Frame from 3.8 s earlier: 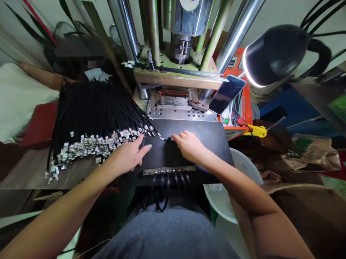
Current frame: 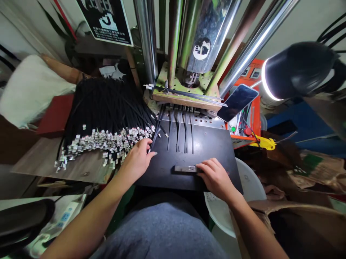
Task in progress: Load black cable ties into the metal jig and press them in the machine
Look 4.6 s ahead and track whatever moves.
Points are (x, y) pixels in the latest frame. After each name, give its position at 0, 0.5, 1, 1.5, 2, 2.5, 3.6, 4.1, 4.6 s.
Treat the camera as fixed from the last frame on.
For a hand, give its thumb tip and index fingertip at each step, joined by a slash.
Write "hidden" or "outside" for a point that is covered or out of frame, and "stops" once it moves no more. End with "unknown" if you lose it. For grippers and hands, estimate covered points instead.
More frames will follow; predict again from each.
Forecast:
metal jig bar: (194, 169) (176, 171) (176, 171) (180, 167) (179, 170) (182, 167) (177, 168) (177, 168) (183, 167)
set of black cable ties: hidden hidden hidden (176, 185) (168, 197) (177, 190) (172, 188) (172, 188) (182, 188)
left hand: (153, 152)/(151, 143) (107, 179)/(112, 177) (135, 164)/(143, 162) (173, 173)/(179, 175) (173, 174)/(179, 175) (176, 173)/(182, 175) (151, 133)/(154, 135) (115, 174)/(130, 166) (155, 165)/(159, 165)
right hand: (200, 170)/(197, 167) (175, 143)/(174, 144) (215, 167)/(206, 166) (188, 172)/(185, 177) (155, 136)/(155, 125) (260, 150)/(256, 146) (153, 116)/(156, 113) (244, 146)/(241, 144) (199, 172)/(197, 175)

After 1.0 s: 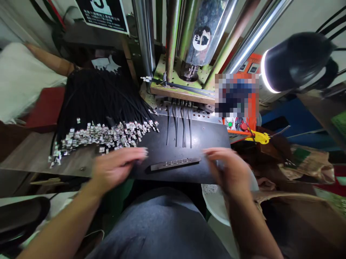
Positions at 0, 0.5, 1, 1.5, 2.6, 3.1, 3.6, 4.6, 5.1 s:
set of black cable ties: hidden (174, 177) (167, 189) (175, 182) (171, 180) (171, 180) (180, 180) hidden hidden
left hand: (132, 157)/(141, 156) (171, 167)/(177, 169) (171, 167)/(177, 169) (174, 166)/(180, 168) (149, 128)/(151, 129) (113, 167)/(128, 160) (153, 158)/(158, 158) unknown
right hand: (213, 159)/(204, 159) (186, 165)/(183, 170) (153, 130)/(152, 120) (256, 143)/(253, 138) (151, 111)/(154, 108) (240, 140)/(238, 139) (197, 166)/(195, 168) (188, 81)/(191, 81) (215, 84)/(215, 88)

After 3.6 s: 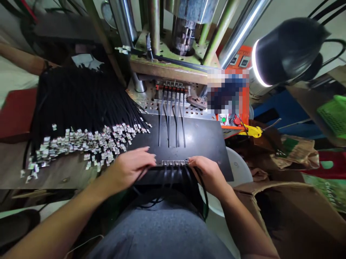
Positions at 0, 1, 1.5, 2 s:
set of black cable ties: (172, 121) (172, 121) (172, 121) (167, 127)
set of black cable ties: (174, 183) hidden hidden (168, 127)
right hand: (190, 166)/(189, 169) (177, 78)/(181, 77) (205, 79)/(205, 83) (195, 102)/(189, 96)

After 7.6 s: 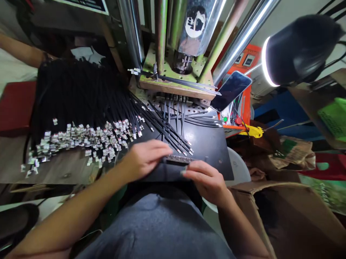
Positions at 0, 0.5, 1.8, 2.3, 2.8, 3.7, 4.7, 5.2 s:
metal jig bar: hidden hidden hidden hidden (176, 86) (175, 81) (193, 113) (202, 129)
metal jig bar: (176, 159) (182, 157) (177, 158) (174, 159) (175, 159) (169, 162) stops
set of black cable ties: (173, 117) (173, 117) (173, 117) (173, 117) (173, 117) (173, 119) (184, 106) (194, 139)
set of black cable ties: (165, 131) (165, 131) (188, 173) (188, 172) (189, 174) (173, 175) stops
right hand: (193, 176)/(185, 178) (187, 163)/(181, 164) (203, 162)/(199, 162) (195, 161)/(190, 163) (200, 159)/(196, 161) (183, 84)/(182, 85) (211, 73)/(209, 86) (221, 136)/(212, 130)

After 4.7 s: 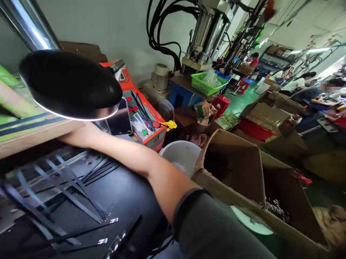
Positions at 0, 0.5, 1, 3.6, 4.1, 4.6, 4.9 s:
metal jig bar: (81, 190) (113, 192) (91, 213) (128, 184) stops
set of black cable ties: (54, 198) (99, 233) (88, 242) hidden hidden hidden hidden
black cable ties with metal heads: hidden hidden hidden hidden hidden (90, 251) (78, 251)
right hand: (73, 123)/(90, 132) (144, 171)/(130, 175) (118, 197)/(91, 202) (159, 231)/(161, 256) (167, 209)/(161, 208) (170, 240)/(163, 241) outside/(99, 254)

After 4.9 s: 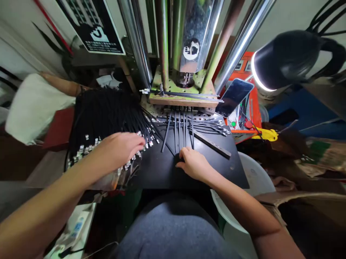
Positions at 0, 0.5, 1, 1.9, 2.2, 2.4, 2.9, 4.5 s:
metal jig bar: (211, 145) (211, 145) (211, 142) (206, 142) (209, 154) (187, 161) hidden (192, 163)
black cable ties with metal heads: (170, 149) (196, 154) (230, 160) (211, 166) (226, 168) (206, 183) (201, 191) (201, 191)
small bunch of black cable ties: hidden hidden (146, 148) (146, 148) (146, 148) (145, 152) (153, 152) (308, 181)
left hand: (141, 148)/(142, 149) (153, 138)/(162, 139) (140, 165)/(149, 158) (139, 174)/(133, 161) (141, 175)/(135, 160) (138, 176)/(136, 158) (147, 172)/(143, 154) (177, 156)/(183, 147)

